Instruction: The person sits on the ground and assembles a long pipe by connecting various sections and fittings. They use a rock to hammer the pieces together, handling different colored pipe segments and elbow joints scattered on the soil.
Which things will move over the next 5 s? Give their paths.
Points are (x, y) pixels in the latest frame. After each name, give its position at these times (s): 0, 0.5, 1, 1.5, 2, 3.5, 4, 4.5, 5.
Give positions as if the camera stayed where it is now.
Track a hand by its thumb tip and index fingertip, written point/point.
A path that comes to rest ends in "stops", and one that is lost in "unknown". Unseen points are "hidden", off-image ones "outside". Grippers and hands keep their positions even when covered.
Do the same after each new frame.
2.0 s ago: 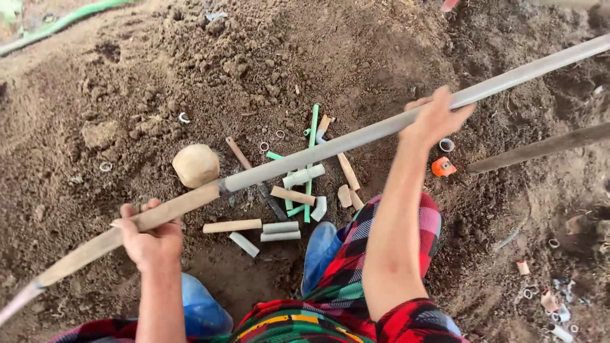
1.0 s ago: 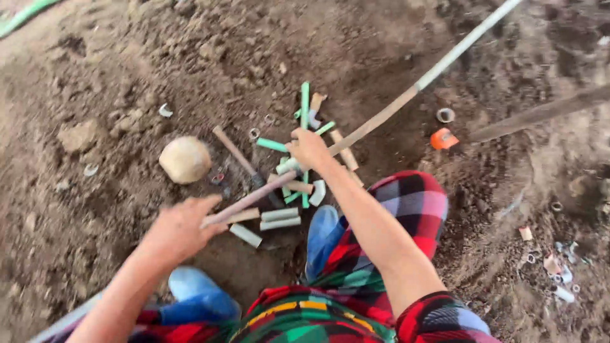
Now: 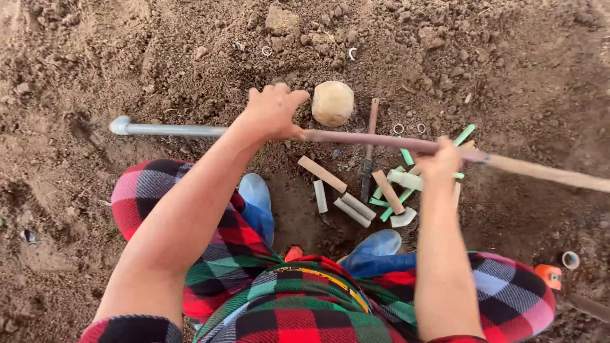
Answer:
long joined grey and tan pipe: (362, 139) (432, 156) (439, 127) (434, 126) (441, 124) hidden (468, 144) (449, 127) (432, 135)
grey elbow fitting: (120, 125) (248, 130) (208, 47) (198, 34) (230, 85) (153, 102) (271, 160) stops
left hand: (308, 139)/(306, 97) (307, 166)/(309, 130) (334, 101)/(331, 91) (358, 117)/(366, 86) (248, 40)/(241, 16) (157, 71)/(146, 79) (323, 146)/(321, 90) (324, 113)/(319, 93) (325, 124)/(319, 97)
right hand: (448, 132)/(445, 143) outside (570, 152)/(553, 149) (509, 122)/(480, 133) (605, 133)/(567, 136) unknown

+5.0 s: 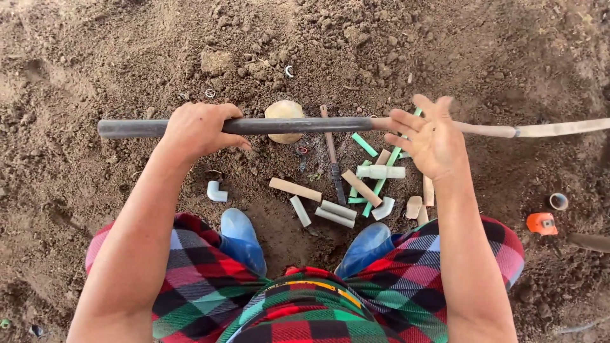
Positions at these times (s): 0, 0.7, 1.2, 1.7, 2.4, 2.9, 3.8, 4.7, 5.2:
long joined grey and tan pipe: (353, 124) (347, 134) (357, 127) (364, 132) (358, 134) (499, 148) (484, 138) (447, 146) (426, 151)
left hand: (248, 146)/(237, 123) (247, 114)/(233, 127) (262, 140)/(245, 136) (278, 152)/(266, 146) (245, 160)/(243, 139) (299, 216)/(310, 195) (312, 195)/(319, 170) (300, 163)/(304, 158) (304, 169)/(306, 164)
right hand: (440, 98)/(419, 96) (414, 128)/(416, 119) (449, 109)/(429, 118) (446, 105)/(437, 116) (454, 119)/(434, 124) outside (463, 138)/(462, 143) (424, 134)/(414, 144) (411, 137)/(400, 147)

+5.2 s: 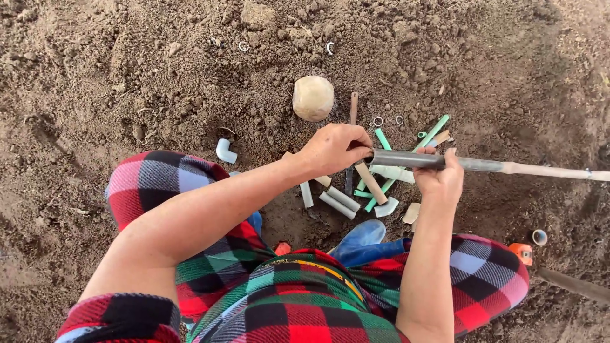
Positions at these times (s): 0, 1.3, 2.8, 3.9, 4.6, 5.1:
long joined grey and tan pipe: (486, 166) (482, 165) (455, 154) (468, 157) (470, 154) (464, 154)
short light grey pipe piece: (306, 194) (306, 194) (312, 189) (337, 174) stops
off-white elbow fitting: (386, 207) (386, 207) (386, 207) (386, 207) (386, 207) (373, 207)
left hand: (366, 153)/(368, 148) (353, 150)/(368, 143) (349, 155)/(347, 139) stops
right hand: (460, 148)/(444, 154) (449, 149)/(436, 154) (303, 208)/(306, 202) (363, 189)/(367, 184) (375, 180)/(383, 183) (382, 200)/(386, 203)

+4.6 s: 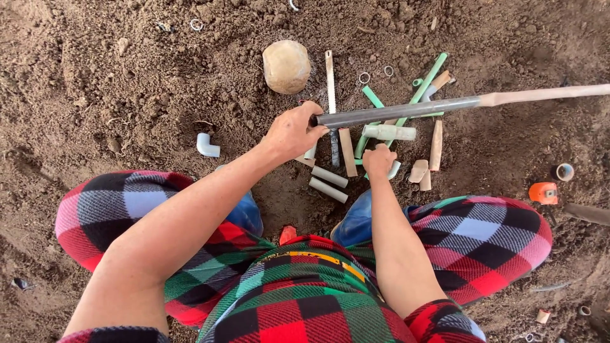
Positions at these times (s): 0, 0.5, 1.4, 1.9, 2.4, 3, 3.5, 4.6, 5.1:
long joined grey and tan pipe: (462, 103) (454, 105) (454, 104) (477, 104) (495, 106) (491, 113) (495, 109) (487, 106) (476, 110)
pale stepped pipe coupling: (390, 132) (390, 132) (379, 132) (316, 99) (322, 102) (330, 99) (334, 111) (304, 118) (295, 115)
off-white elbow fitting: (394, 170) (371, 175) (366, 181) stops
left hand: (322, 130)/(319, 113) (324, 130)/(322, 112) (325, 131)/(322, 112) (340, 130)/(336, 107) (349, 124)/(339, 105) (357, 128)/(343, 104) (335, 102)/(328, 90) (314, 111)/(294, 100) (302, 102)/(288, 99)
right hand: (372, 145)/(381, 146) (383, 164)/(388, 167) (372, 127)/(378, 134) (343, 132)/(349, 119) (351, 135)/(357, 115) (382, 115)/(364, 114) (385, 110)/(363, 114) (379, 108)/(363, 112) (364, 109)/(352, 115)

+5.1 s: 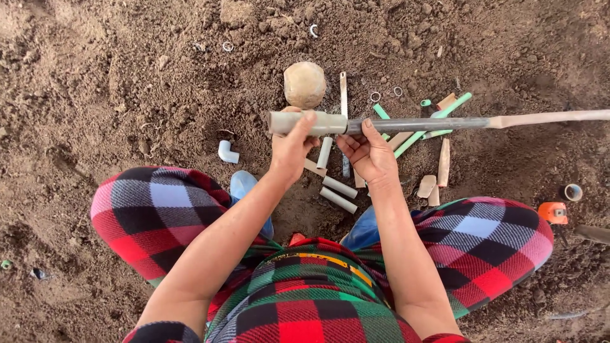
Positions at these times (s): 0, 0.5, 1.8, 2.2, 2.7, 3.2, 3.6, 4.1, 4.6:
long joined grey and tan pipe: (477, 123) (448, 125) (580, 74) (609, 68) (578, 65) (568, 59) (557, 55) (505, 59) (481, 70)
grey elbow fitting: (227, 152) (227, 152) (356, 24) (389, 18) (375, 7) outside outside (295, 118) (295, 118)
pale stepped pipe coupling: (308, 123) (294, 174) (290, 186) stops
left hand: (315, 110)/(302, 109) (290, 150)/(269, 152) (361, 21)/(344, 18) (388, 11)/(361, 8) (390, 12)/(366, 5) (404, 14)/outside outside (302, 117)/(313, 81) (390, 80)/(386, 46)
right hand: (371, 121)/(361, 127) (363, 121)/(357, 130) (477, 40)/(470, 50) (479, 17)/(465, 26) (437, 19)/(427, 32) (436, 20)/(428, 33) (465, 10)/(454, 28) (457, 31)/(443, 32) (411, 55)/(403, 56)

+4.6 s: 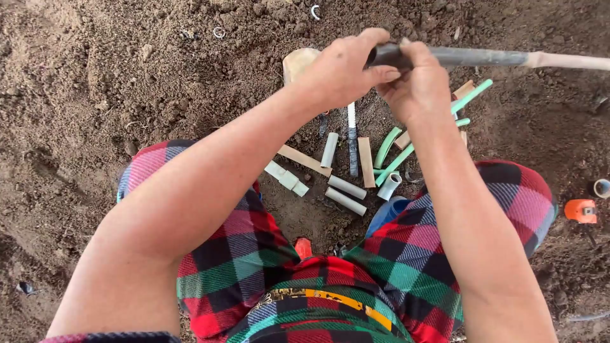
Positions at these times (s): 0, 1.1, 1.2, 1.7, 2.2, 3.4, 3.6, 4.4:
long joined grey and tan pipe: (491, 58) (503, 56) (511, 53) (512, 53) (508, 56) (485, 61) (481, 60) (480, 59)
long green pipe piece: (412, 149) (434, 130) (434, 129) (430, 125) (424, 120) (430, 126) stops
straight tan pipe piece: (366, 162) (366, 162) (366, 162) (366, 162) (366, 162) (366, 162) (366, 162) (360, 174)
left hand: (388, 73)/(383, 35) (362, 65)/(356, 53) (360, 67)/(355, 51) (362, 67)/(356, 52) (361, 68)/(354, 52) (359, 72)/(352, 57) stops
right hand: (411, 44)/(403, 45) (410, 151)/(417, 149) (408, 157)/(417, 155) (397, 164)/(406, 158) (391, 154)/(404, 149) (410, 137)/(421, 132) (398, 142)/(410, 126) (356, 154)/(366, 147)

